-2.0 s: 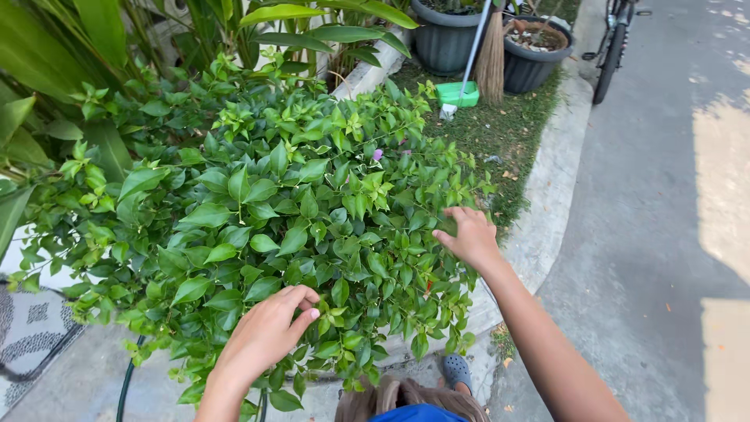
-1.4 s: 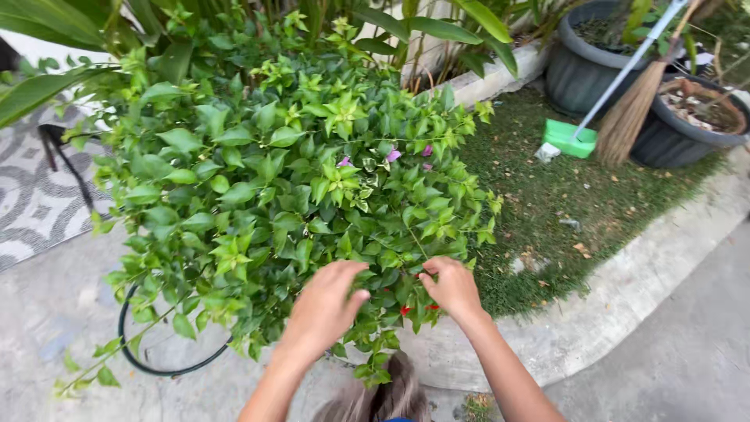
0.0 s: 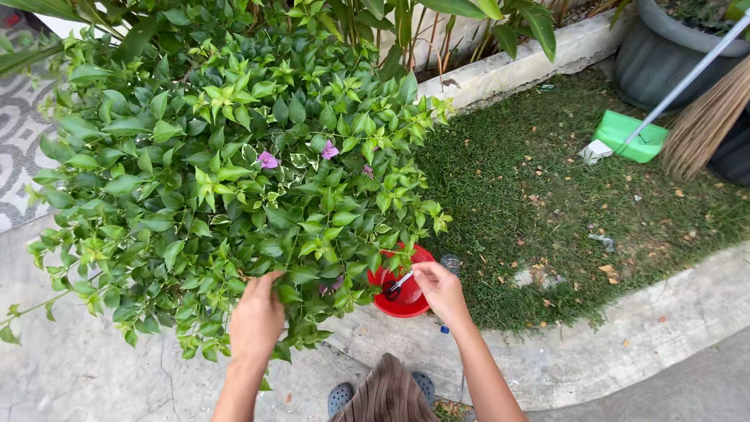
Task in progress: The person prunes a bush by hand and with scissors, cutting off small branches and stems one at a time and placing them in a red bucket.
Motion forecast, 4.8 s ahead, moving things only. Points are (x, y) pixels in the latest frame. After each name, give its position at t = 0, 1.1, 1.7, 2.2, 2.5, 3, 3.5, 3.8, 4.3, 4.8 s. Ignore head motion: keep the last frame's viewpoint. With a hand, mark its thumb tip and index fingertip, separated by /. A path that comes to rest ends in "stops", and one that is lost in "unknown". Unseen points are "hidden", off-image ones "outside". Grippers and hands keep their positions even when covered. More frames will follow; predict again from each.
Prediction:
red plastic basin: (402, 282) (402, 282) (422, 280) (424, 289) (424, 300) (426, 314) (523, 295) (494, 295) stops
black-handled scissors: (398, 285) (398, 285) (398, 285) (418, 295) (409, 312) (407, 324) (408, 319) (409, 332) (454, 321) (447, 262)
left hand: (272, 296)/(277, 273) (433, 322)/(432, 306) (413, 340)/(410, 333) (435, 284)/(428, 273) (431, 303)/(416, 291) (426, 313)/(419, 311) (428, 310)/(423, 311) (426, 322)/(420, 324) (444, 309)/(443, 318) (384, 281)/(374, 272)
right hand: (415, 274)/(413, 269) (449, 298)/(449, 301) (438, 298)/(454, 311) (464, 306)/(464, 300) (479, 311)/(476, 307) (474, 325)/(472, 320) (518, 315)/(521, 317) (489, 310)/(486, 310) (466, 332)/(449, 324) (427, 304)/(423, 281)

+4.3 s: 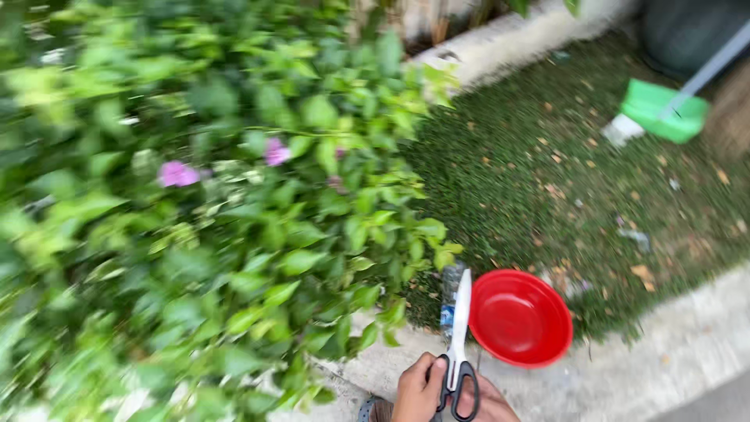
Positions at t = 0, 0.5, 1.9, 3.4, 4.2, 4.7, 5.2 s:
black-handled scissors: (457, 352) (468, 280) (343, 232) (370, 233) (334, 237) (418, 210) (372, 230)
thin leafy cutting: hidden hidden hidden (164, 418) outside outside outside
left hand: (440, 361)/(439, 371) (321, 397)/(309, 375) (178, 334)/(173, 330) (284, 345)/(263, 344) (170, 396)/(164, 391) (239, 339)/(208, 341) (305, 314)/(304, 313)
right hand: (468, 393)/(448, 373) (409, 383)/(407, 341) (283, 261)/(301, 275) (305, 268)/(340, 268) (267, 287)/(305, 284) (380, 264)/(395, 250) (322, 268)/(362, 267)

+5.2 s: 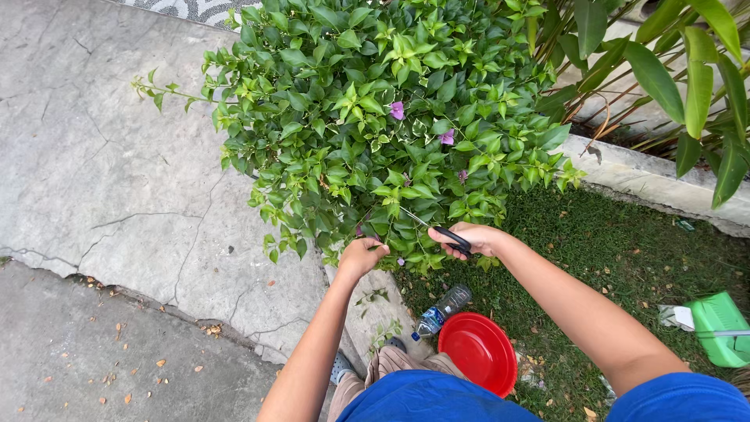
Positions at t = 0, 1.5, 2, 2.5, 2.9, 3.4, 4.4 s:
black-handled scissors: (436, 231) (436, 236) (457, 267) (452, 234) (439, 220) (430, 219) (395, 105)
green leafy sprig: (410, 256) (398, 270) (369, 308) (386, 333) (386, 333) (386, 333) hidden
pale green shoot tip: (395, 191) (395, 191) (395, 191) (397, 183) (414, 190) (374, 203) hidden
left hand: (387, 250)/(382, 248) (398, 258)/(395, 252) (378, 265)/(341, 246) (388, 193)/(385, 189) (407, 200)/(402, 192) (375, 208)/(371, 208) (318, 82)/(303, 67)
right hand: (430, 232)/(450, 251) (431, 242)/(453, 254) (459, 280)/(466, 285) (461, 230)/(446, 259) (441, 206)/(430, 235) (437, 224)/(432, 245) (394, 100)/(403, 131)

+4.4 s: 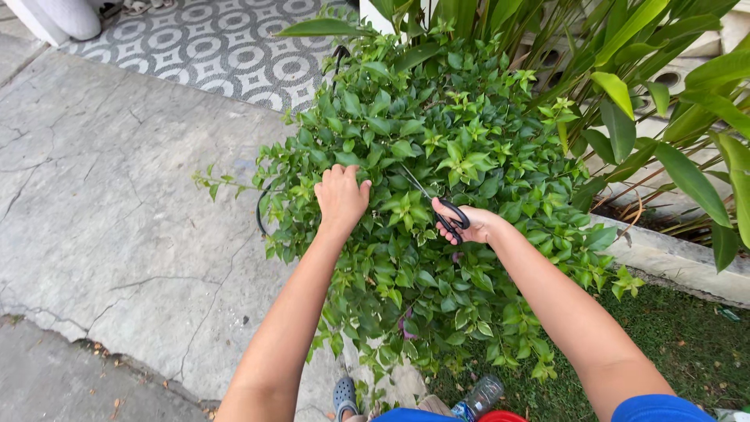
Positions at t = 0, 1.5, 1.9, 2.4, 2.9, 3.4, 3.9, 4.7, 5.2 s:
black-handled scissors: (436, 203) (439, 185) (425, 164) (419, 170) (411, 170) (406, 157) (406, 154) (406, 147) (360, 184)
broad-leaved sprig: (373, 158) (338, 120) hidden hidden hidden hidden hidden hidden hidden
dark-leaved sprig: hidden hidden hidden (399, 139) (392, 135) (387, 125) (387, 126) (388, 134) (272, 203)
left hand: (369, 182)/(356, 169) (306, 131)/(306, 135) (279, 151)/(257, 141) (385, 145)/(376, 138) (373, 135)/(369, 136) (365, 124)/(363, 125) (366, 125)/(365, 127) (370, 130)/(370, 131) (256, 190)/(250, 193)
right hand: (436, 200)/(442, 226) (446, 177)/(437, 208) (429, 151)/(423, 180) (415, 159)/(419, 186) (410, 163)/(412, 184) (405, 139)/(403, 173) (401, 145)/(408, 170) (402, 141)/(407, 158) (374, 186)/(356, 218)

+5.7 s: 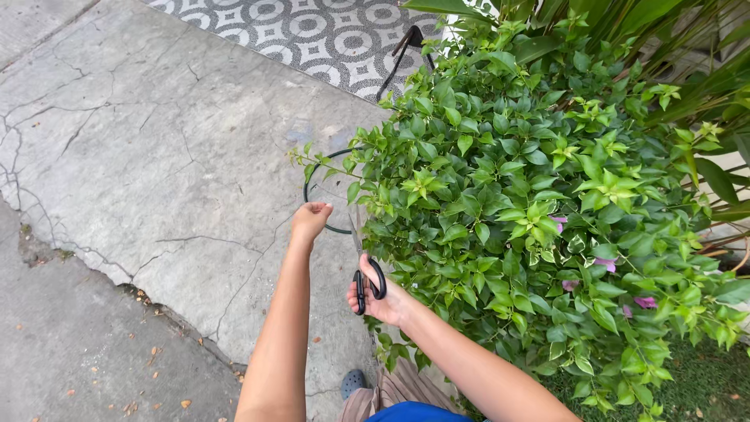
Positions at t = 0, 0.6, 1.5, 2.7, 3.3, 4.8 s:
black-handled scissors: (362, 263) (366, 211) (358, 238) (372, 218) (376, 202) (378, 186)
dark-leaved sprig: (347, 256) (365, 319) stops
long thin leafy shoot: (321, 164) (291, 145) (305, 185) (333, 226) (333, 226) hidden
light green leafy sprig: hidden hidden (385, 178) (371, 162) (372, 150) (391, 160)
left hand: (330, 206)/(323, 208) (354, 171)/(352, 178) (341, 207)/(334, 213) (359, 165)/(355, 171) (359, 152)/(356, 159) (382, 162)/(378, 166)
right hand: (366, 255)/(355, 286) (369, 206)/(356, 230) (360, 238)/(346, 256) (373, 216)/(357, 236) (382, 196)/(359, 217) (380, 176)/(367, 200)

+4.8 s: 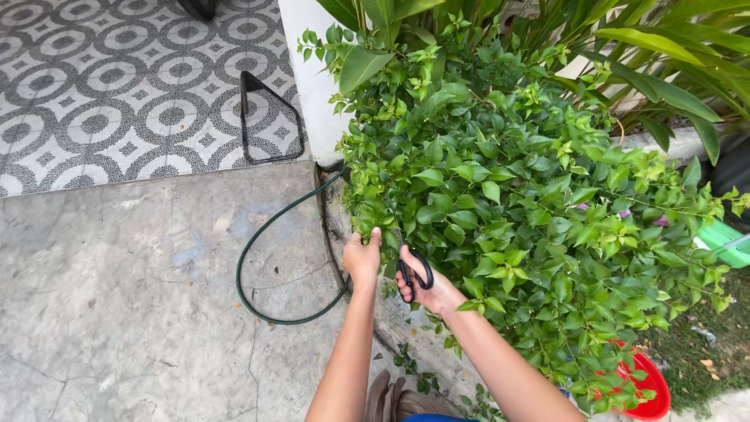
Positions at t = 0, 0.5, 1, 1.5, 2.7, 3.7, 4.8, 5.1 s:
black-handled scissors: (407, 258) (409, 253) (416, 229) (446, 282) (444, 247) (434, 244) (353, 128) (348, 129)
light green leafy sprig: (371, 219) (366, 199) (379, 212) (328, 252) (348, 276) hidden hidden hidden
left hand: (377, 229)/(370, 234) (363, 208)/(358, 213) (383, 221)/(374, 221) (427, 212)/(408, 194) (436, 202)/(429, 202) (400, 205)/(392, 203) (317, 155)/(318, 152) (339, 99)/(329, 97)
right hand: (405, 248)/(402, 277) (415, 249)/(398, 277) (418, 224)/(408, 249) (459, 293)/(423, 309) (447, 241)/(432, 265) (439, 245)/(421, 267) (365, 119)/(340, 144) (360, 117)/(338, 139)

